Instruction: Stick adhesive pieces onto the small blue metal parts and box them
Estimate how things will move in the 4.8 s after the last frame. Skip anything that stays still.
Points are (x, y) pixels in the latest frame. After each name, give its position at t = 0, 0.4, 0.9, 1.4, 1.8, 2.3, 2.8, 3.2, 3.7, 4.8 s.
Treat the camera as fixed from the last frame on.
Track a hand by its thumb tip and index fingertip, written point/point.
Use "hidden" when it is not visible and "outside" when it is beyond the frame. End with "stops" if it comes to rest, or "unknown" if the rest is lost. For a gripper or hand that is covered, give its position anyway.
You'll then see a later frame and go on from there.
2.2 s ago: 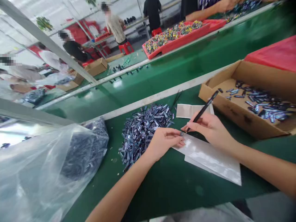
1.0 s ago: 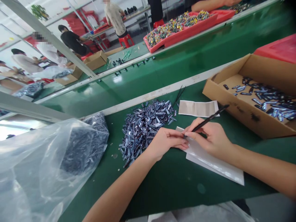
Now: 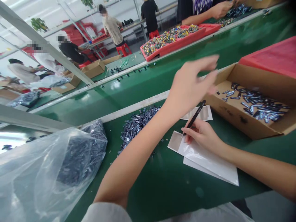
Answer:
black tweezers: (195, 117) (193, 117) (195, 117) (196, 116) (201, 114) (199, 117) (203, 124) (205, 115) (192, 119) (194, 118)
small blue metal part: hidden hidden hidden hidden (182, 135) (183, 137) (183, 136) (180, 116) hidden hidden
right hand: (182, 128)/(187, 129) (182, 129)/(186, 130) (182, 127)/(187, 128) (183, 127)/(186, 128) (186, 125)/(190, 125) (184, 129)/(187, 131) (186, 134)/(186, 136) (187, 125)/(191, 125) (181, 130)/(185, 131) (181, 129)/(186, 131)

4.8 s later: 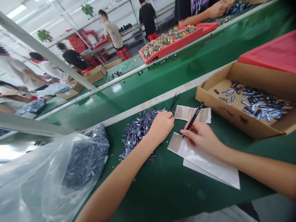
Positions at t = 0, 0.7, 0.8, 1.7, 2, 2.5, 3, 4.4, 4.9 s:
black tweezers: (193, 119) (197, 117) (203, 113) (203, 118) (203, 117) (214, 140) (192, 123) (192, 121) (200, 116)
small blue metal part: hidden (175, 118) (174, 122) (183, 141) (183, 141) (182, 140) hidden hidden hidden
left hand: (174, 121)/(172, 123) (173, 121)/(175, 122) (175, 126)/(177, 125) (187, 145)/(186, 143) (187, 145)/(186, 142) (187, 142)/(187, 142) unknown
right hand: (181, 131)/(186, 133) (183, 128)/(188, 129) (185, 125)/(190, 126) (185, 132)/(188, 134) (185, 132)/(188, 134) (188, 141)/(187, 143) (180, 131)/(185, 131) (179, 133)/(184, 134) (183, 128)/(187, 129)

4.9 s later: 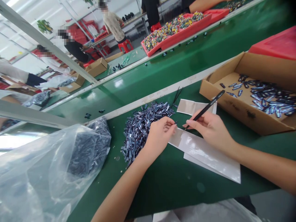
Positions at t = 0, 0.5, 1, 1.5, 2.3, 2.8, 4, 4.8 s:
black tweezers: (204, 110) (202, 112) (204, 114) (210, 111) (192, 117) (191, 118) (200, 110) (203, 109)
small blue metal part: (175, 124) (184, 134) (184, 134) (180, 122) hidden hidden hidden hidden
left hand: (177, 127)/(177, 126) (189, 140)/(187, 135) (190, 140)/(187, 134) (183, 123)/(184, 123) (177, 147)/(183, 147) (177, 146)/(184, 146) (169, 115)/(171, 117) (176, 124)/(176, 124)
right hand: (186, 122)/(190, 123) (186, 127)/(189, 129) (186, 128)/(188, 131) (191, 119)/(194, 119) (180, 127)/(184, 129) (180, 128)/(184, 131) (184, 122)/(189, 124) (186, 120)/(190, 122)

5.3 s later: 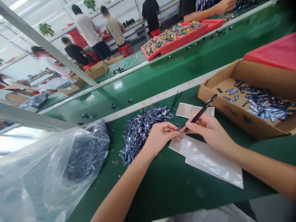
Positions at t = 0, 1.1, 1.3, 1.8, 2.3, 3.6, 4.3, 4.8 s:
black tweezers: (200, 113) (204, 118) (206, 119) (212, 126) (192, 128) (206, 114) (207, 114) (210, 132)
small blue metal part: (179, 129) (182, 140) (182, 140) (181, 139) hidden hidden hidden hidden
small blue metal part: hidden hidden hidden hidden hidden (179, 126) (184, 135) (184, 136)
left hand: (182, 134)/(180, 132) (187, 145)/(184, 144) (187, 145)/(185, 144) (181, 141)/(181, 143) unknown
right hand: (185, 123)/(189, 124) (184, 132)/(187, 134) (185, 133)/(187, 136) (189, 134)/(190, 132) (181, 136)/(186, 137) (187, 124)/(192, 125) (188, 127)/(191, 128) (190, 134)/(190, 136)

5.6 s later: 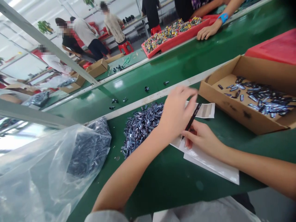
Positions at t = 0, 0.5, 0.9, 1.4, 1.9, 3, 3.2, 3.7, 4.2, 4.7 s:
black tweezers: (192, 120) (191, 120) (192, 120) (198, 115) (201, 115) (210, 117) (196, 118) (192, 121) stops
small blue metal part: hidden hidden (163, 134) (166, 132) (181, 136) (180, 133) (190, 93) hidden hidden hidden
left hand: (196, 98)/(200, 98) (176, 144)/(179, 145) (161, 132)/(164, 133) (168, 134)/(169, 135) (186, 139)/(185, 139) (181, 134)/(184, 139) (192, 98)/(190, 110) (175, 130)/(180, 130) (173, 148)/(180, 147) (160, 138)/(164, 139)
right hand: (179, 132)/(185, 133) (180, 131)/(184, 135) (180, 131)/(184, 134) (182, 128)/(185, 130) (183, 127)/(187, 130) (191, 125)/(192, 124) (181, 128)/(186, 128) (179, 133)/(184, 135) stops

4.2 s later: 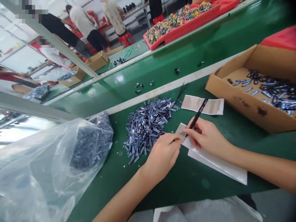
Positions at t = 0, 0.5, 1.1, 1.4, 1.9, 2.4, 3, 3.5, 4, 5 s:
black tweezers: (197, 116) (199, 116) (198, 117) (199, 116) (200, 116) (205, 115) (205, 117) (231, 151) (193, 126) (196, 118)
small blue metal part: hidden hidden hidden (169, 136) (172, 134) (186, 140) (185, 141) (184, 140) (234, 70) hidden
left hand: (178, 145)/(185, 144) (165, 134)/(168, 135) (168, 133)/(169, 134) (167, 136)/(166, 135) (172, 137)/(173, 137) (191, 145)/(188, 141) (192, 147)/(188, 143) (190, 141)/(188, 140) (227, 76)/(232, 87) (177, 145)/(183, 145)
right hand: (185, 129)/(189, 131) (186, 129)/(189, 130) (185, 129)/(189, 131) (185, 129)/(189, 131) (186, 127)/(190, 129) (188, 131)/(193, 133) (187, 133)/(190, 135) (192, 142)/(189, 145) (183, 130)/(189, 130) (184, 131)/(187, 133)

